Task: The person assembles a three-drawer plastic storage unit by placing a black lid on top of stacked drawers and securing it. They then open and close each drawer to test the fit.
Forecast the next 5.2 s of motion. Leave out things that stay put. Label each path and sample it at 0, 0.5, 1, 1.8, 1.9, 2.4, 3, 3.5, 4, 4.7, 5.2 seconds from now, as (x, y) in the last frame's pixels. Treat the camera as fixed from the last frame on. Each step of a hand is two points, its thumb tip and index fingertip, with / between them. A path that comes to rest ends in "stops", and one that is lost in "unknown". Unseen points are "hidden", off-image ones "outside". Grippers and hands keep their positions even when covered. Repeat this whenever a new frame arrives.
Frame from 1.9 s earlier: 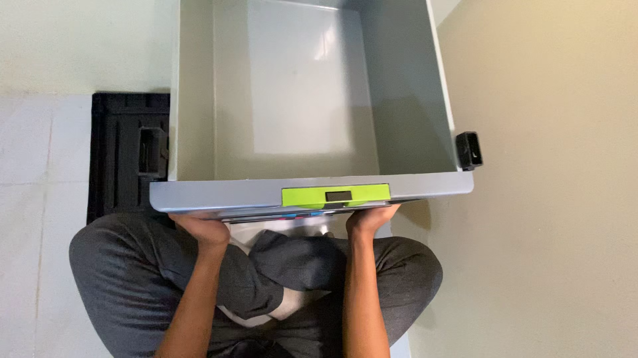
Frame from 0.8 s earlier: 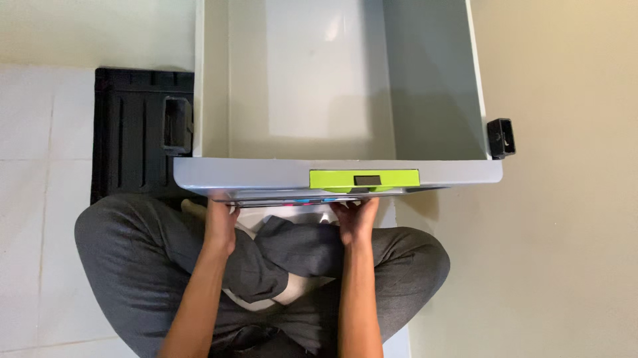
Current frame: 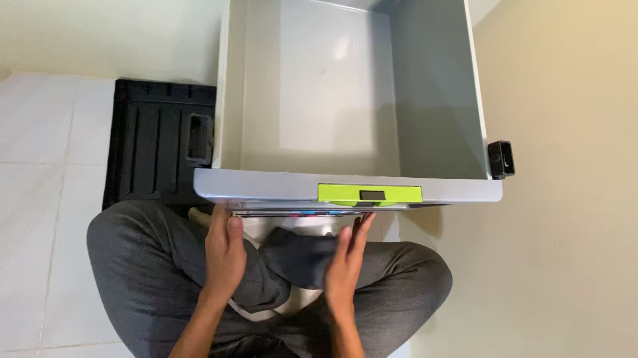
black ribbed plastic lid: (162, 147) (162, 147) (162, 147) (161, 152) (165, 150) (155, 150) (86, 154) (84, 172) (69, 158) (45, 183) (58, 200)
left hand: (234, 216)/(229, 194) (233, 202)/(208, 166) (209, 193)/(191, 151) (128, 182)/(102, 169) (129, 177)/(99, 163) (114, 172)/(92, 174) outside outside outside outside outside
right hand: (346, 230)/(372, 213) (290, 235)/(325, 205) (244, 239)/(270, 205) (188, 181)/(211, 164) (192, 179)/(217, 162) (201, 169)/(215, 154) (183, 147)/(193, 142) (186, 150)/(186, 144) (175, 148)/(178, 136) (178, 144)/(182, 139) (154, 161)/(154, 123)

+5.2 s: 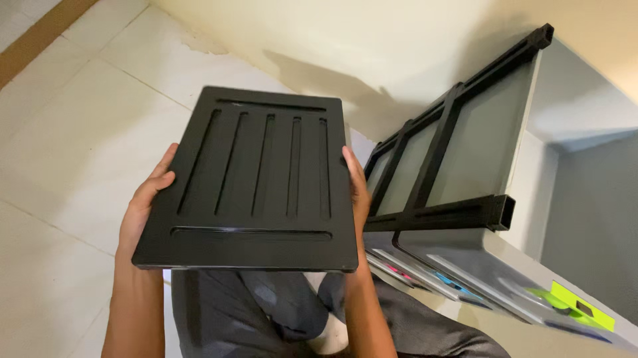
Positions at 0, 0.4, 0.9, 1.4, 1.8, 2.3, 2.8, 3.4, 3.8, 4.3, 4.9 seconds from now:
black ribbed plastic lid: (259, 174) (267, 161) (284, 158) (293, 154) (294, 151) (298, 160) (414, 208) outside outside outside outside
left hand: (169, 174)/(179, 147) (179, 178)/(175, 139) (199, 185)/(190, 149) (208, 183)/(199, 147) (208, 186)/(197, 151) (201, 191)/(192, 152) (263, 207)/(266, 155) (476, 180)/(488, 120) (548, 148)/(552, 94) (556, 154)/(543, 98) (504, 134)/(507, 112)
right hand: (330, 177)/(346, 149) (353, 191)/(355, 168) (351, 211)/(364, 185) (365, 206)/(377, 182) (368, 211)/(381, 185) (379, 228)/(401, 194) (484, 351)/(578, 316) outside (536, 357)/(593, 333) (555, 353)/(610, 320) outside

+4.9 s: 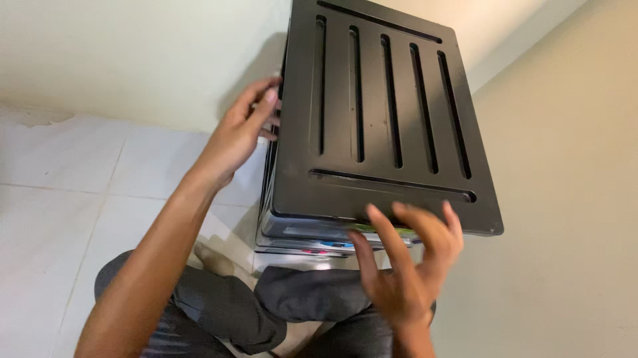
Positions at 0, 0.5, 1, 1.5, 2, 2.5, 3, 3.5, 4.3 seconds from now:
black ribbed plastic lid: (385, 104) (386, 99) (391, 112) (394, 110) (367, 106) (340, 95) (346, 97) (345, 99) (330, 103)
gray three-drawer storage unit with black frame: (329, 229) (310, 196) (293, 173) (308, 181) (317, 187) (320, 201) (318, 206) (320, 206) (305, 222)
left hand: (273, 92)/(282, 78) (280, 105)/(282, 88) (282, 123)/(278, 97) (278, 142)/(265, 117) (270, 178)/(246, 155) (282, 212)/(262, 201) (232, 214)/(210, 208) (238, 197)/(199, 169) (210, 215)/(169, 188)
right hand: (354, 237)/(372, 218) (257, 247)/(299, 247) (266, 230)/(297, 244) (298, 256)/(335, 267) (349, 271)/(394, 271) (396, 253)/(435, 242) (397, 248)/(442, 234) (398, 236)/(444, 218) (368, 248)/(391, 247)

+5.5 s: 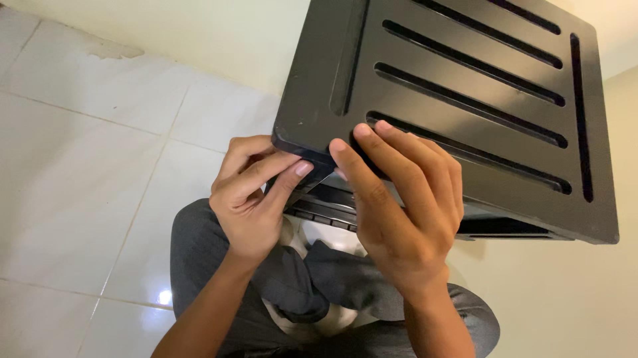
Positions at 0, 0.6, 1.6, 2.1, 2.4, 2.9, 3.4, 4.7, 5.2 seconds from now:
black ribbed plastic lid: (454, 99) (451, 101) (450, 99) (445, 96) (443, 96) (445, 101) (452, 74) (444, 91) (441, 94)
left hand: (307, 166)/(300, 151) (303, 165)/(289, 153) (325, 179)/(286, 152) (303, 181)/(298, 131) (304, 183)/(296, 140) (303, 184)/(291, 147) (293, 164)/(279, 122) (527, 216)/(558, 198) (515, 226)/(549, 197)
right hand: (342, 162)/(340, 144) (350, 163)/(339, 144) (344, 168)/(333, 142) (314, 170)/(337, 136) (312, 173)/(336, 146) (319, 177)/(336, 152) (359, 178)/(374, 154) (493, 224)/(569, 231) (478, 224)/(559, 212)

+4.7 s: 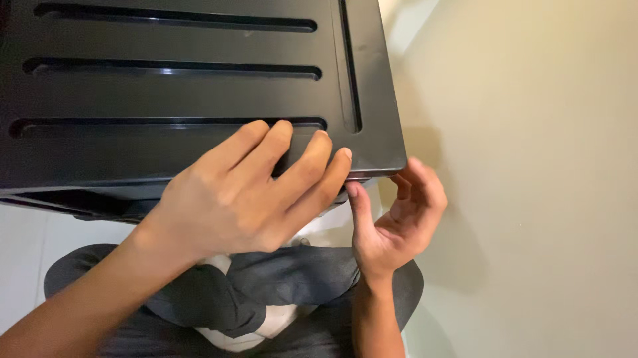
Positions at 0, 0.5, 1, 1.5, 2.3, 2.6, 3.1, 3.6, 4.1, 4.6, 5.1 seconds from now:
left hand: (320, 175)/(338, 146) (324, 188)/(338, 147) (326, 184)/(336, 154) (321, 178)/(333, 158) (309, 184)/(333, 150) (314, 175)/(334, 141) (321, 176)/(330, 143) (311, 177)/(331, 150) (304, 169)/(326, 138) (310, 175)/(328, 144) (306, 180)/(328, 148)
right hand: (350, 182)/(409, 166) (337, 186)/(394, 150) (339, 187)/(392, 154) (337, 193)/(389, 163) (337, 186)/(391, 155) (336, 183)/(391, 161) (336, 182)/(361, 162) (340, 180)/(360, 163) (335, 182)/(359, 165) (335, 183)/(356, 168) (334, 188)/(372, 165)

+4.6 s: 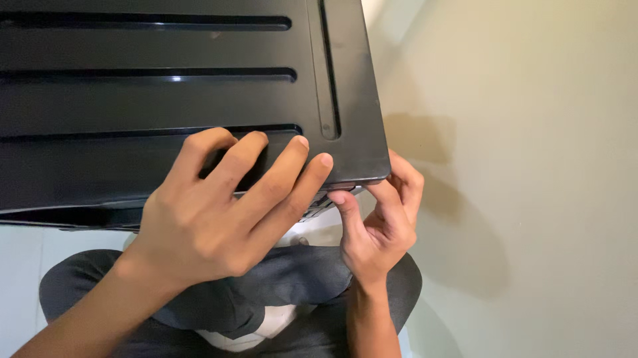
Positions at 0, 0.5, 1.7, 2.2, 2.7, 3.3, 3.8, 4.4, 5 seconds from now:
black ribbed plastic lid: (155, 70) (159, 76) (150, 66) (148, 61) (136, 44) (134, 49) (130, 43) (132, 46) (139, 45)
left hand: (299, 188)/(317, 155) (295, 193)/(318, 159) (313, 183)/(316, 166) (308, 186)/(319, 166) (317, 194)/(326, 129) (317, 186)/(326, 141) (308, 178)/(325, 141) (304, 176)/(324, 145) (322, 191)/(325, 144)
right hand: (330, 190)/(352, 174) (330, 195)/(370, 171) (326, 197)/(386, 162) (328, 195)/(387, 161) (324, 195)/(362, 137) (324, 194)/(359, 150) (330, 185)/(359, 146) (344, 173)/(357, 153) (339, 184)/(362, 165)

